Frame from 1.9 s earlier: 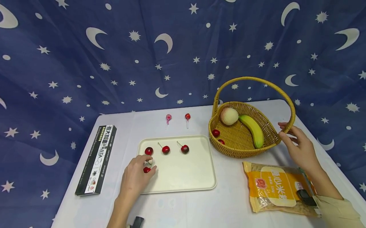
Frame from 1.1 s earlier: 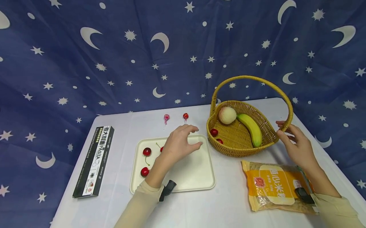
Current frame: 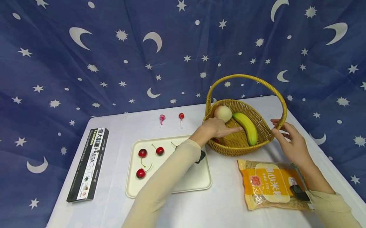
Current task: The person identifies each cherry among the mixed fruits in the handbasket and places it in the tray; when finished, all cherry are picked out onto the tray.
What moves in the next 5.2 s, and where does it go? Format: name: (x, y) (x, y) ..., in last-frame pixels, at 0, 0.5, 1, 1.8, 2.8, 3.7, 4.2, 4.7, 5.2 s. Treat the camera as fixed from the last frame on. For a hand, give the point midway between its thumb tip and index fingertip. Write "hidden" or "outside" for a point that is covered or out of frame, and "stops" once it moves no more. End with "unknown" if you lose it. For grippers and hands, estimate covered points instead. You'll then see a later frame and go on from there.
red cherry: hidden hidden (235, 127) (242, 131) (229, 134) (184, 142) (164, 152) (155, 158) (160, 164)
left hand: (230, 128) (223, 136) (240, 128) (246, 133) (234, 136) (189, 143) (168, 152) (160, 158) (164, 165)

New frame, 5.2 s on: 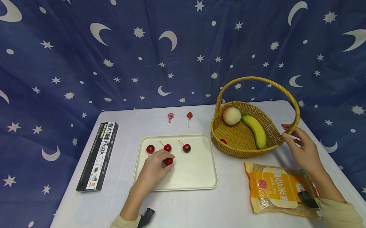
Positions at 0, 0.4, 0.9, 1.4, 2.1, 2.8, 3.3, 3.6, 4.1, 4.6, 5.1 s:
red cherry: (223, 142) (223, 142) (223, 142) (223, 142) (223, 142) (227, 141) (230, 141) (235, 134) (237, 133) (233, 133) (216, 141)
left hand: (172, 162) (173, 166) (176, 162) (192, 141) (238, 137) (243, 138) (240, 140) (238, 139) (240, 137) (237, 136) (219, 142)

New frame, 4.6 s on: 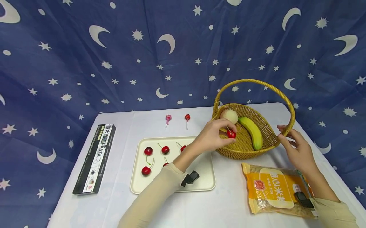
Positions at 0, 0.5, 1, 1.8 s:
red cherry: (231, 134) (214, 142) (196, 146) (185, 157)
left hand: (235, 137) (218, 143) (200, 148) (189, 160)

